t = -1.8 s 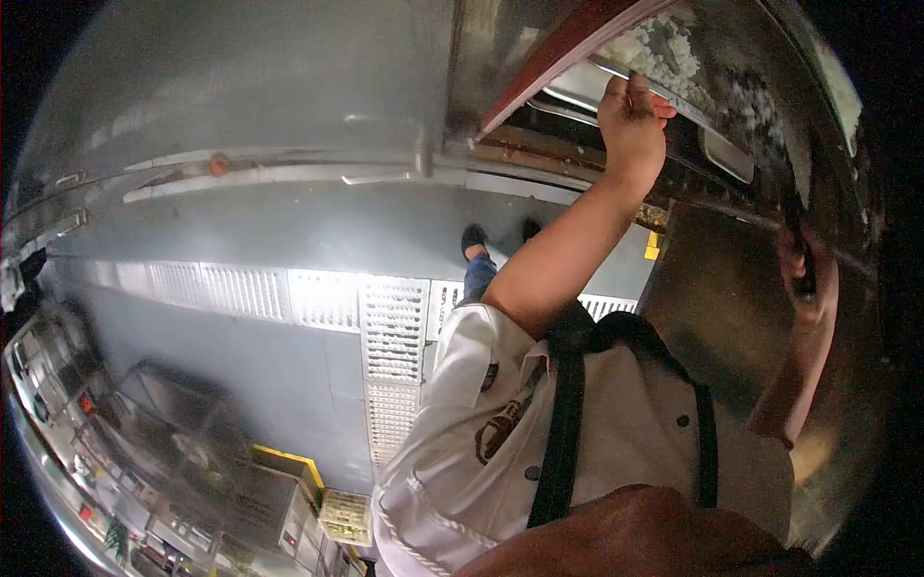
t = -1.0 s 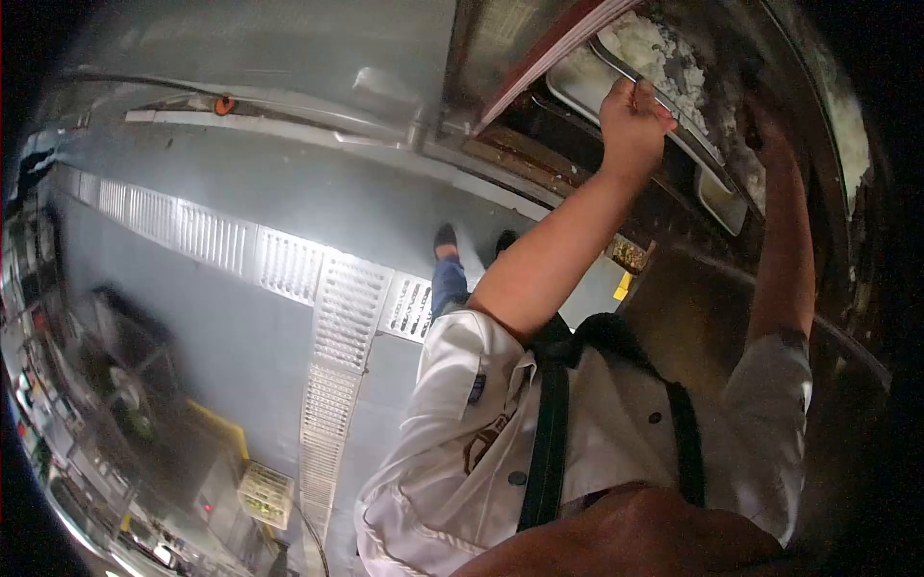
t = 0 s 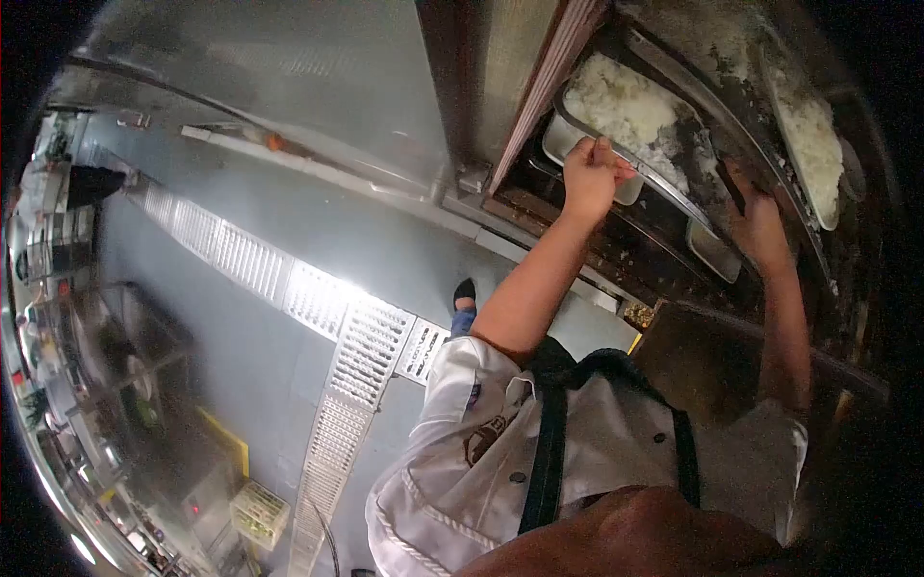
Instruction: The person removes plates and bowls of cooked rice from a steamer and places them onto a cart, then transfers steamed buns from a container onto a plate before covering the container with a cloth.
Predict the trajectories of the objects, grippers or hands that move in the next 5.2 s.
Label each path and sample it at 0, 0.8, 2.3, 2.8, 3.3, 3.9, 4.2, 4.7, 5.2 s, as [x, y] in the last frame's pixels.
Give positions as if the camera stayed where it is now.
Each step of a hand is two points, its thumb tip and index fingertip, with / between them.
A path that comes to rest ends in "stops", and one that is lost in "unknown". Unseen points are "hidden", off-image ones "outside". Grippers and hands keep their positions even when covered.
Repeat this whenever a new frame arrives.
metal tray of rice: [679, 151] [733, 204] hidden hidden hidden hidden hidden hidden hidden
left hand: [604, 135]/[614, 154] [595, 148]/[608, 153] [539, 526]/[537, 518] [528, 554]/[526, 547] [510, 568]/[512, 561] outside outside outside outside
right hand: [737, 204]/[730, 155] [722, 259]/[730, 204] [507, 549]/[516, 544] [488, 560]/[494, 555] outside outside stops

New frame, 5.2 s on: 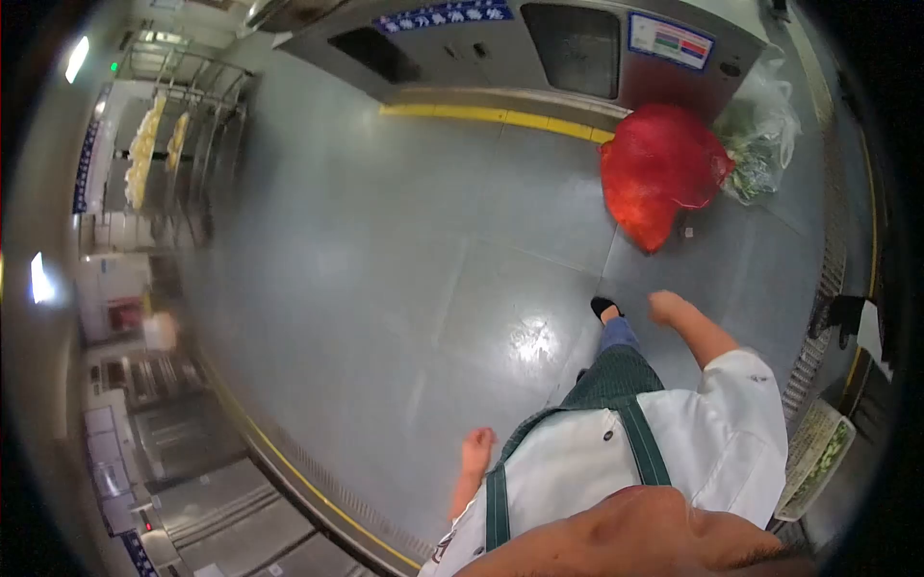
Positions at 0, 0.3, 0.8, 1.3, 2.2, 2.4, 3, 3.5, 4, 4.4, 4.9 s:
left hand: [489, 431]/[490, 431] [510, 507]/[514, 508] [575, 569]/[581, 566] outside outside outside outside outside outside outside outside
right hand: [652, 316]/[656, 307] [477, 297]/[471, 298] outside outside outside outside outside outside outside outside outside

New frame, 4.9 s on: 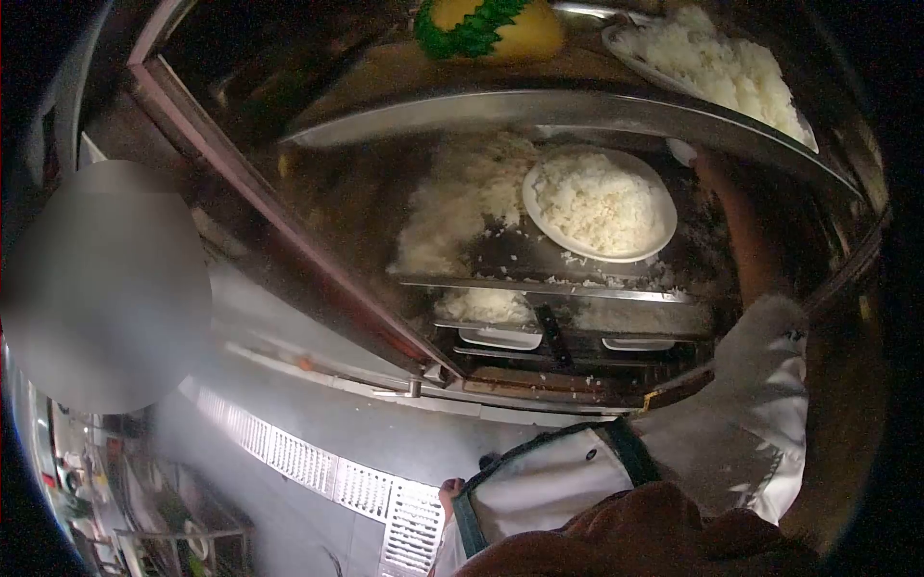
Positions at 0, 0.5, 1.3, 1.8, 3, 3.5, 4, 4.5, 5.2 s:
black-handled metal scraper: [549, 323] [549, 323] [548, 295] [557, 322] [523, 307] [516, 318] [559, 326] [513, 336] [506, 370]
small white bowl: [681, 150] [647, 253] [407, 420] [404, 422] [405, 428] [403, 428] [404, 425] [395, 367] [409, 344]
left hand: [462, 480]/[459, 483] [483, 413]/[493, 398] [399, 443]/[408, 420] [395, 442]/[407, 425] [401, 451]/[409, 430] [400, 451]/[409, 433] [400, 448]/[409, 430] [393, 383]/[399, 367] [415, 346]/[416, 338]
right hand: [695, 151]/[699, 141] [674, 281]/[668, 263] [563, 333]/[557, 303] [584, 354]/[572, 323] [572, 343]/[534, 317] [564, 361]/[531, 331] [574, 322]/[579, 330] [515, 337]/[517, 343] [499, 403]/[505, 371]

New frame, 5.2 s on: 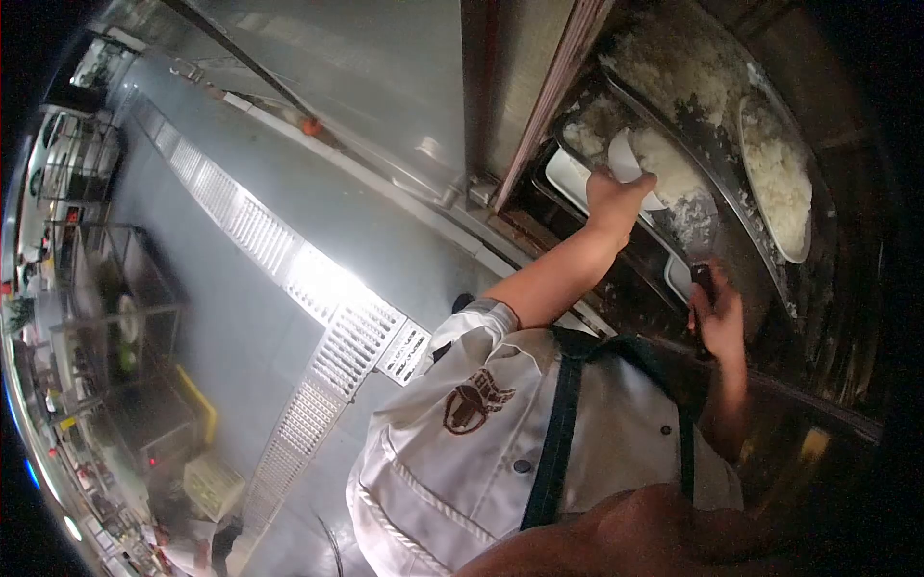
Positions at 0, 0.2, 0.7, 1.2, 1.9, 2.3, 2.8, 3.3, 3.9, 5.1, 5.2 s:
black-handled metal scraper: [699, 257] [690, 242] [712, 250] [681, 204] [711, 255] [706, 252] [704, 253] [709, 258] [679, 218] [694, 258] [693, 262]
small white bowl: [632, 169] [631, 171] [614, 177] [592, 181] [628, 175] [642, 175] [638, 177] [606, 176] [589, 191] [634, 183] [635, 182]
left hand: [650, 179]/[636, 167] [641, 184]/[631, 173] [598, 195]/[597, 178] [574, 203]/[575, 186] [621, 187]/[614, 177] [639, 183]/[629, 171] [626, 189]/[624, 180] [588, 189]/[592, 179] [568, 204]/[573, 198] [627, 188]/[621, 182] [628, 188]/[621, 182]
right hand: [695, 286]/[703, 258] [685, 293]/[698, 253] [718, 273]/[716, 263] [689, 201]/[684, 212] [727, 274]/[717, 257] [707, 298]/[714, 260] [706, 298]/[711, 264] [711, 288]/[721, 265] [693, 215]/[684, 216] [693, 295]/[701, 265] [695, 293]/[702, 261]

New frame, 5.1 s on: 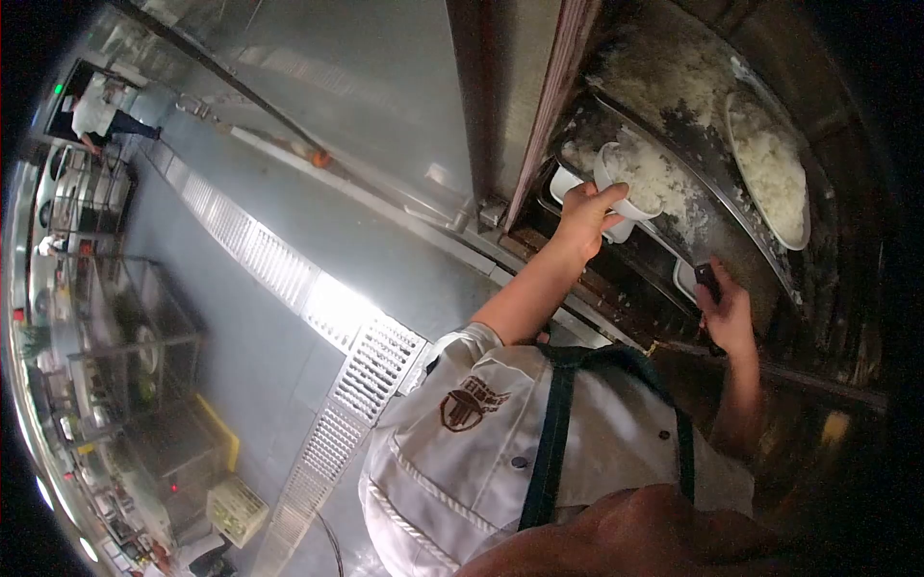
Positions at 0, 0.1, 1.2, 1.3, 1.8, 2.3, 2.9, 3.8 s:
black-handled metal scraper: [697, 252] [697, 256] [700, 219] [699, 212] [699, 212] [699, 212] [699, 212] hidden
small white bowl: [628, 182] [630, 180] [635, 179] [636, 182] [616, 206] [573, 227] [544, 237] [478, 272]
left hand: [621, 187]/[615, 183] [622, 188]/[616, 183] [607, 193]/[616, 178] [609, 193]/[619, 178] [591, 223]/[600, 207] [549, 242]/[559, 229] [517, 258]/[527, 242] [465, 291]/[461, 271]
right hand: [702, 292]/[708, 259] [703, 290]/[707, 254] [689, 252]/[705, 216] [677, 234]/[696, 208] [669, 208]/[654, 199] [651, 227]/[615, 196] [687, 241]/[582, 288] [572, 269]/[573, 262]

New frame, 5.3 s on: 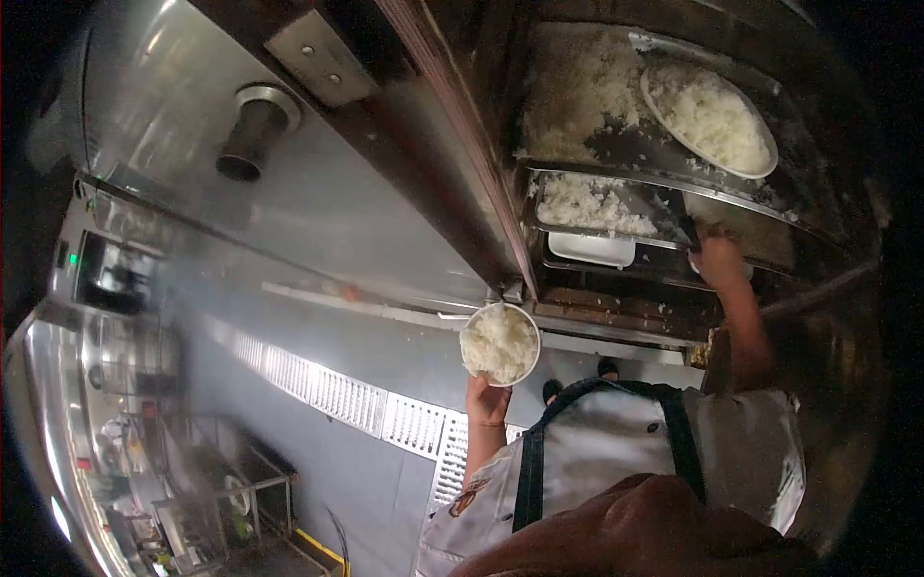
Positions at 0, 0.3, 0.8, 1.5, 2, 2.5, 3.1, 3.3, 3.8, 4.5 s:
black-handled metal scraper: [679, 212] [683, 230] [631, 245] [685, 219] [683, 240] [683, 240] [683, 240] [683, 240] hidden hidden
small white bowl: [500, 343] [491, 342] [473, 339] [481, 337] [607, 321] [649, 420] outside outside outside outside
metal tray of rice: [661, 216] [661, 216] [661, 216] [661, 216] [706, 247] [721, 276] stops
left hand: [481, 378]/[483, 349] [473, 374]/[476, 347] [454, 367]/[459, 343] [464, 367]/[465, 351] [601, 330]/[613, 318] [628, 415]/[642, 410] outside outside outside outside
right hand: [698, 254]/[703, 219] [693, 257]/[693, 225] [679, 297]/[668, 257] [692, 255]/[692, 212] [690, 308]/[696, 306] [632, 514]/[652, 500] outside unknown

